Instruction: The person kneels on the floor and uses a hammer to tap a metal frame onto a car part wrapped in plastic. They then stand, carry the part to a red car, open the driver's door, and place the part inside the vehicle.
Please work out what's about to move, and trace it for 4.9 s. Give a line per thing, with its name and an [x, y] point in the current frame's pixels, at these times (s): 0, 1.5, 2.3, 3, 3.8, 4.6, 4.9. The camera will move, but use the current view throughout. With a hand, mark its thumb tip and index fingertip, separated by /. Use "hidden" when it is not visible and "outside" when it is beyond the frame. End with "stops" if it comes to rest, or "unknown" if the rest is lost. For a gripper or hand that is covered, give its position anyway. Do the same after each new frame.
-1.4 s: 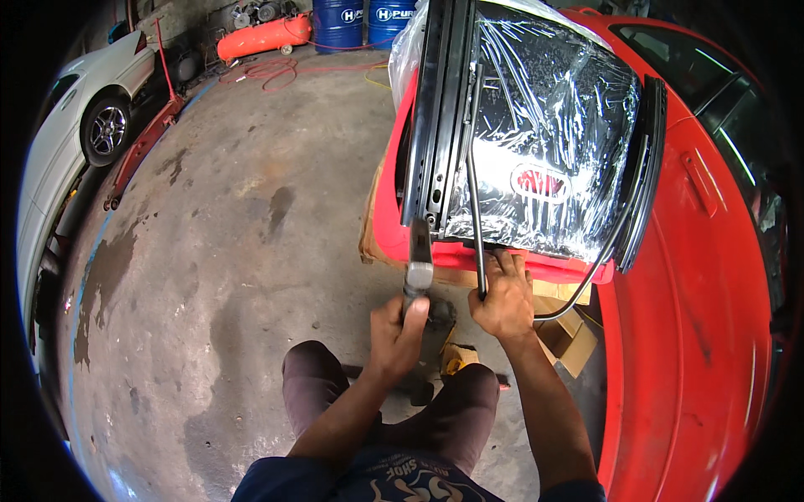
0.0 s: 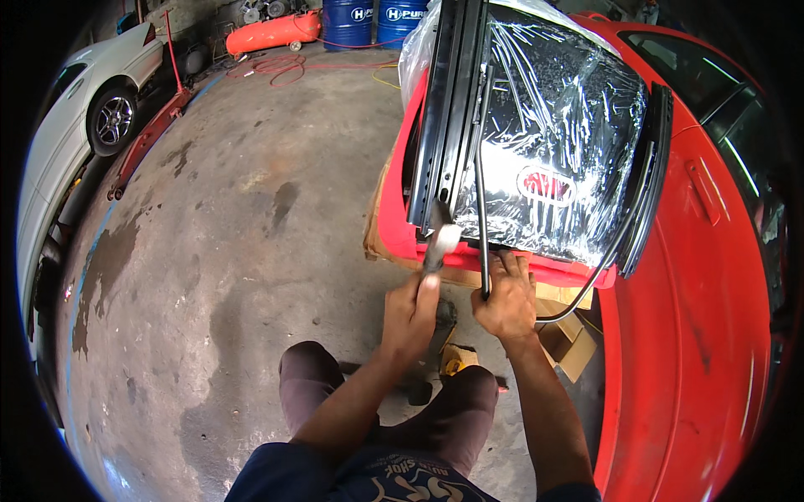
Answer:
metal hammer with dark handle: [435, 255] [437, 251] [432, 277] [336, 316] [350, 329] [324, 303] [316, 304]
left hand: [431, 277]/[432, 299] [434, 270]/[434, 296] [435, 299]/[427, 313] [335, 337]/[320, 338] [354, 335]/[329, 346] [318, 306]/[318, 328] [314, 306]/[315, 325]

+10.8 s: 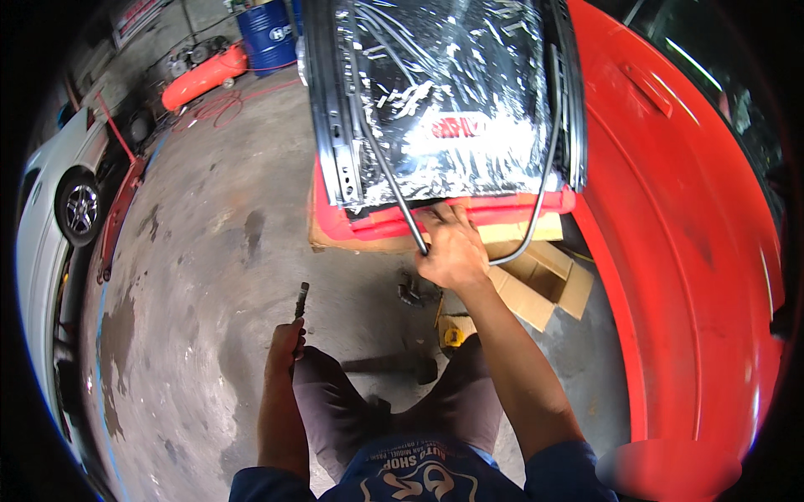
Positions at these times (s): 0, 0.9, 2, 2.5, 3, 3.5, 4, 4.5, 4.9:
metal hammer with dark handle: [299, 311] [342, 309] [439, 300] [566, 295] [533, 296] [543, 300] [554, 305] [554, 297] [541, 302]
plastic-wrapped red and black car seat with metal rails: [447, 98] [445, 90] [452, 96] [452, 96] [453, 125] [448, 105] [469, 95] [469, 103] [472, 105]
left hand: [301, 318]/[303, 333] [339, 325]/[328, 328] [435, 332]/[442, 330] [522, 282]/[505, 252] [504, 248]/[481, 198] [514, 248]/[487, 205] [496, 266]/[483, 209] [488, 259]/[478, 215] [487, 261]/[477, 214]
right hand: [423, 250]/[423, 215] [428, 255]/[425, 215] [457, 307]/[445, 265] [558, 309]/[551, 291] [549, 300]/[524, 294] [532, 306]/[527, 298] [541, 317]/[545, 314] [542, 304]/[540, 302] [538, 314]/[527, 313]

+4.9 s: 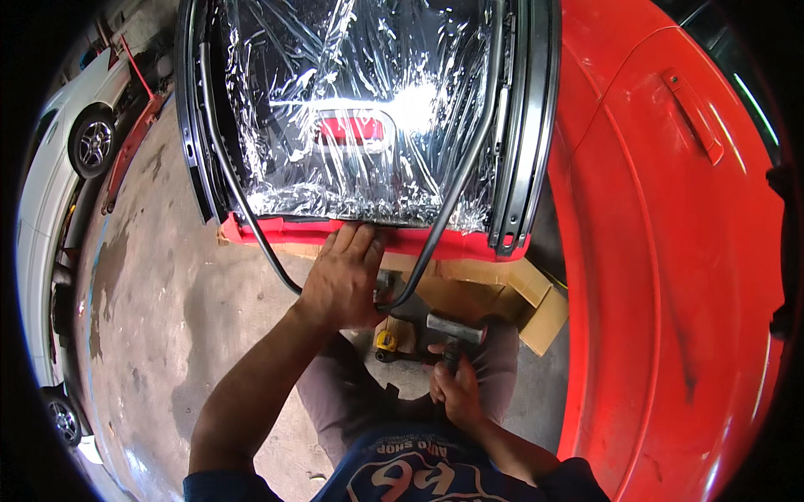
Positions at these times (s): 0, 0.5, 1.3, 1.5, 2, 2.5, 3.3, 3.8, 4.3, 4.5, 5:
metal hammer with dark handle: [452, 351] [492, 315] [510, 293] [511, 281] [529, 241] [521, 232] [486, 326] [502, 379] hidden hidden hidden
plastic-wrapped red and black car seat with metal rails: [359, 98] [362, 93] [352, 92] [352, 94] [354, 88] [356, 69] [350, 59] stops
right hand: [439, 366]/[434, 357] [480, 330]/[470, 327] [497, 309]/[490, 310] [499, 298]/[488, 301] [519, 270]/[501, 276] [505, 257]/[497, 258] [462, 345]/[468, 337] [495, 395]/[491, 380] unknown

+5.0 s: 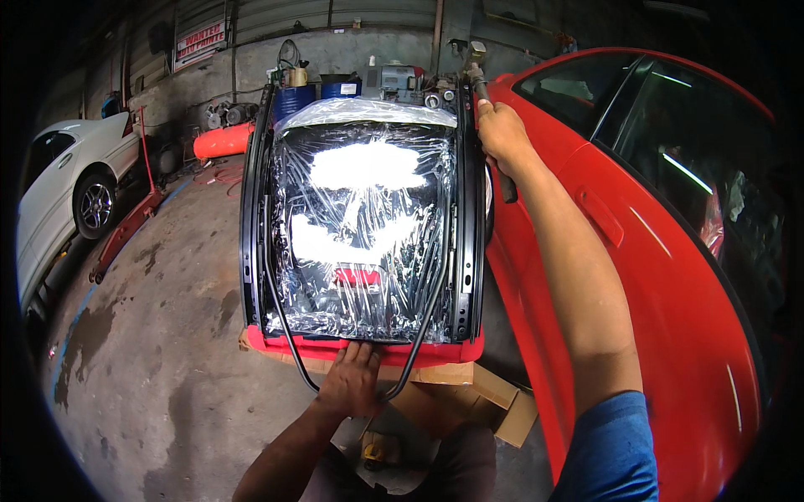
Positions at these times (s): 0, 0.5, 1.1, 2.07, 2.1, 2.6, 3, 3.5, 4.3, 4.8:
metal hammer with dark handle: [480, 85] [481, 103] [487, 193] [485, 193] [484, 193] [524, 201] [452, 429] [440, 458] [476, 405] [477, 396]
plastic-wrapped red and black car seat with metal rails: [362, 228] [362, 228] [366, 232] [365, 236] [364, 235] [361, 237] [362, 248] stops
right hand: [481, 100]/[480, 123] [479, 119]/[480, 140] [481, 228]/[483, 245] [481, 218]/[479, 235] [481, 218]/[479, 236] [505, 221]/[504, 243] [449, 452]/[457, 454] [436, 470]/[441, 466] [465, 428]/[461, 432] [463, 413]/[459, 415]

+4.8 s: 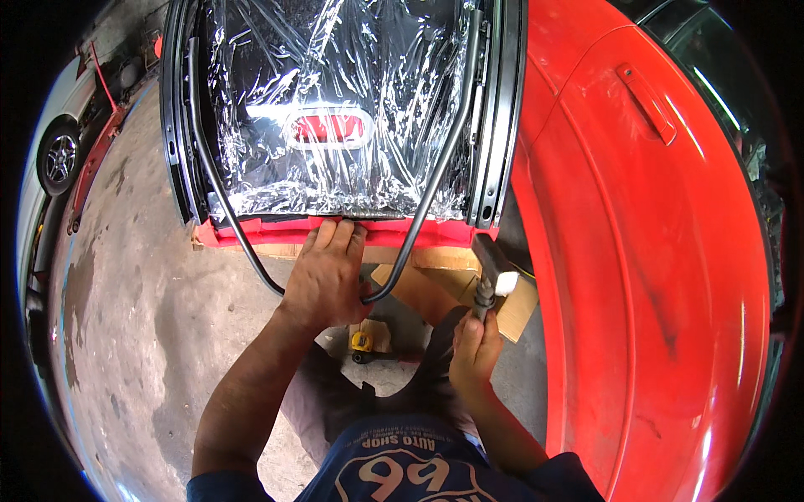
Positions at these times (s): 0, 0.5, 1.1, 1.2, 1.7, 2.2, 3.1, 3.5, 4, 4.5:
metal hammer with dark handle: [486, 292] [490, 283] [487, 289] [487, 278] [503, 216] [498, 263] [510, 325] [498, 369] hidden hidden
right hand: [470, 314]/[463, 314] [469, 313]/[465, 314] [466, 311]/[464, 315] [468, 305]/[465, 310] [486, 256]/[474, 268] [488, 289]/[477, 301] [503, 345]/[510, 350] [492, 382]/[494, 391] [470, 411]/[472, 417] [474, 423]/[483, 420]

